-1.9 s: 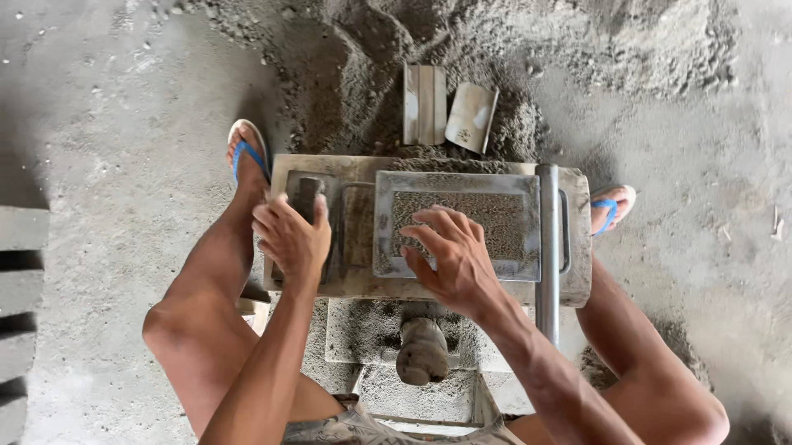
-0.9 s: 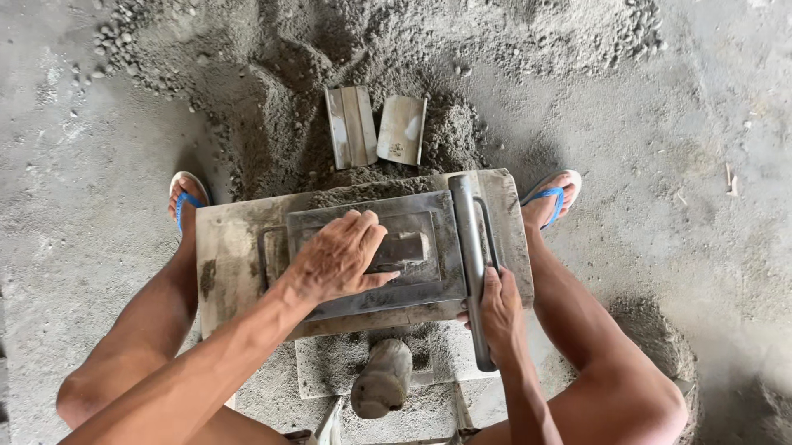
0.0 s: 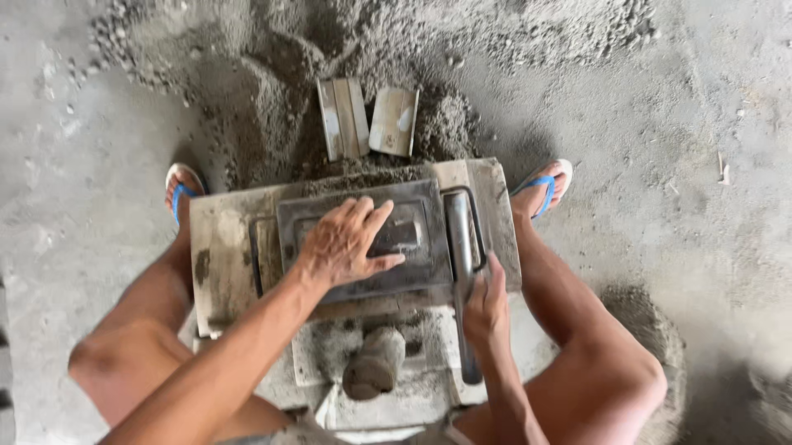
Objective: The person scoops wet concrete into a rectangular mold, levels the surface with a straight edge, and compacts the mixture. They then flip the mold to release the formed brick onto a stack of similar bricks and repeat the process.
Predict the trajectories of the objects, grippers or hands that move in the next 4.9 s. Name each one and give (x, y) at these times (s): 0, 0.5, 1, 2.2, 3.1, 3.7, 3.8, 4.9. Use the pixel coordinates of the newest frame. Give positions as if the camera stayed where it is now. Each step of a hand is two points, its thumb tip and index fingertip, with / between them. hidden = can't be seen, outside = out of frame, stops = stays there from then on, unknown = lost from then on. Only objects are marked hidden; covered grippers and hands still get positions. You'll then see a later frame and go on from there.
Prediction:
steel pipe: (467, 287) (408, 263) (371, 289) (420, 300) (408, 297) (389, 275) (379, 297) (493, 235)
left hand: (400, 266)/(387, 208) (364, 278)/(338, 211) (342, 290)/(322, 220) (346, 286)/(328, 222) (347, 285)/(339, 223) (338, 292)/(323, 226) (335, 294)/(321, 229) (270, 214)/(272, 224)
right hand: (484, 279)/(491, 257) (386, 266)/(396, 252) (356, 255)/(364, 274) (385, 266)/(398, 292) (386, 267)/(391, 286) (374, 266)/(381, 283) (362, 282)/(372, 299) (509, 269)/(513, 286)

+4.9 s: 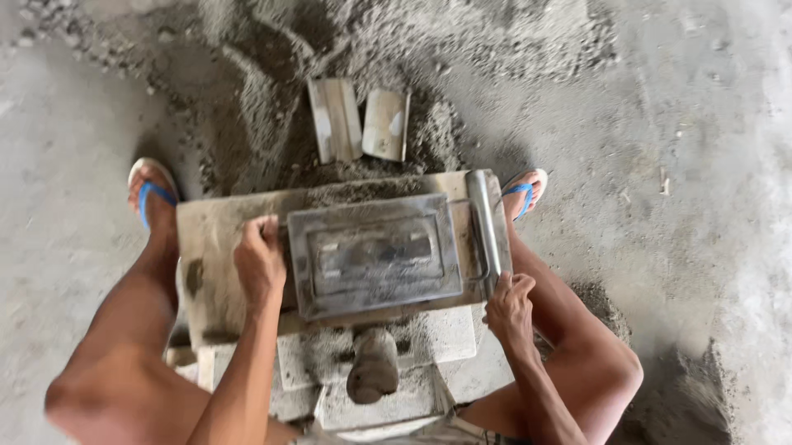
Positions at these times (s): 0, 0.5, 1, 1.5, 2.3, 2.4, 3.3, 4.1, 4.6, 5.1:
rectangular metal mold frame with handles: (375, 256) (375, 270) (364, 203) (386, 415) (380, 354) (369, 351) stops
metal press lid with raised grip: (375, 253) (375, 263) (365, 205) (387, 422) (375, 415) stops
left hand: (273, 230)/(272, 238) (272, 241)/(266, 251) (266, 167)/(265, 187) (289, 360)/(286, 381) (297, 356)/(302, 361) (282, 367)/(287, 385) (65, 286)/(61, 262) (160, 214)/(161, 197) (348, 322)/(352, 313) outside/(392, 417)
right hand: (509, 280)/(510, 295) (464, 222)/(459, 216) (455, 168)/(453, 169) (492, 370)/(485, 371) (466, 349)/(463, 360) (463, 351)/(455, 353) (204, 365)/(186, 356) (227, 359)/(196, 341) (418, 309)/(406, 271) outside/(447, 424)

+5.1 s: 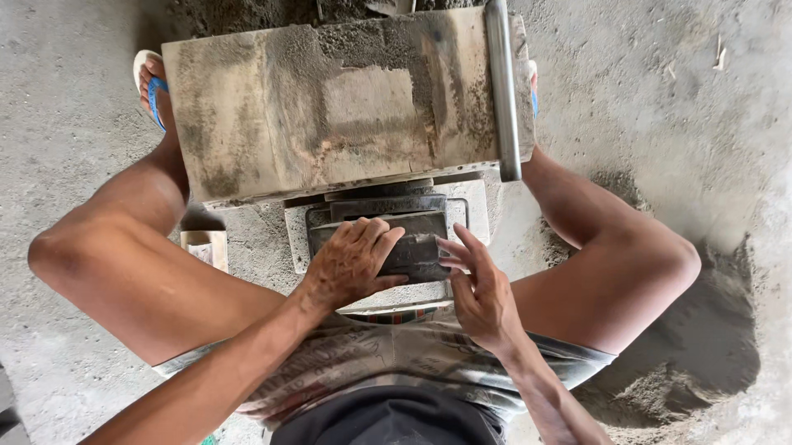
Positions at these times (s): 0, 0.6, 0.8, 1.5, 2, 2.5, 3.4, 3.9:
metal press lid with raised grip: (384, 250) (310, 172) (238, 109) (231, 106) stops
fresh concrete brick: (381, 225) (381, 225) (381, 225) (381, 225) (395, 243) outside hidden hidden
left hand: (413, 289)/(400, 241) (338, 197)/(306, 156) (254, 120)/(210, 107) (276, 185)/(304, 205) (300, 204)/(333, 219) outside unknown
right hand: (463, 279)/(457, 230) (361, 167)/(341, 108) (244, 86)/(216, 38) (478, 172)/(472, 180) (469, 206)/(438, 219) outside unknown

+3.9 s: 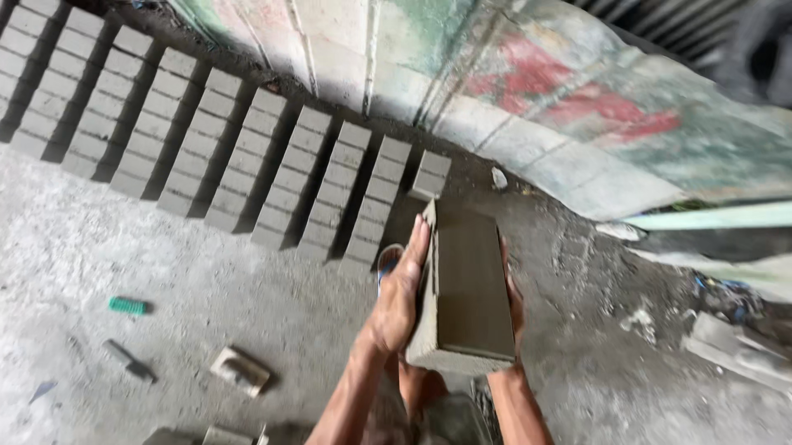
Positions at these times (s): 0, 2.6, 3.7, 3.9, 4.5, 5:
flat dark base plate: hidden (425, 275) outside outside outside outside
fresh concrete brick: (464, 288) (415, 171) hidden hidden hidden hidden
left hand: (411, 269)/(427, 230) (396, 257)/(406, 255) outside outside outside outside
right hand: (503, 284)/(497, 246) (447, 247)/(452, 237) outside outside outside outside

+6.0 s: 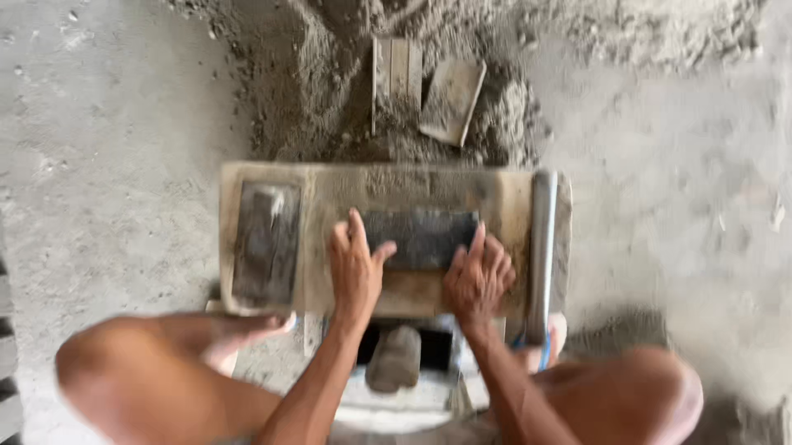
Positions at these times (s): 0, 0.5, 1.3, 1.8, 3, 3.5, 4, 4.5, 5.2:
rectangular metal mold frame with handles: (402, 350) (402, 350) (406, 358) (418, 349) (399, 213) hidden hidden hidden hidden
ribbed metal scoop plate: (396, 82) (396, 82) (396, 82) (396, 82) (411, 71) (384, 19) outside outside outside
smooth metal scoop plate: (452, 101) (452, 101) (452, 101) (452, 101) (441, 89) (449, 24) outside outside outside
left hand: (395, 255)/(353, 224) (390, 299)/(380, 305) (340, 331)/(334, 337) (287, 328)/(304, 349) (410, 86)/(403, 96) (377, 25)/(369, 32) outside outside outside
right hand: (461, 258)/(481, 233) (486, 314)/(488, 326) (478, 359)/(479, 354) (551, 343)/(523, 349) (467, 97)/(466, 104) (462, 37)/(467, 41) outside outside outside

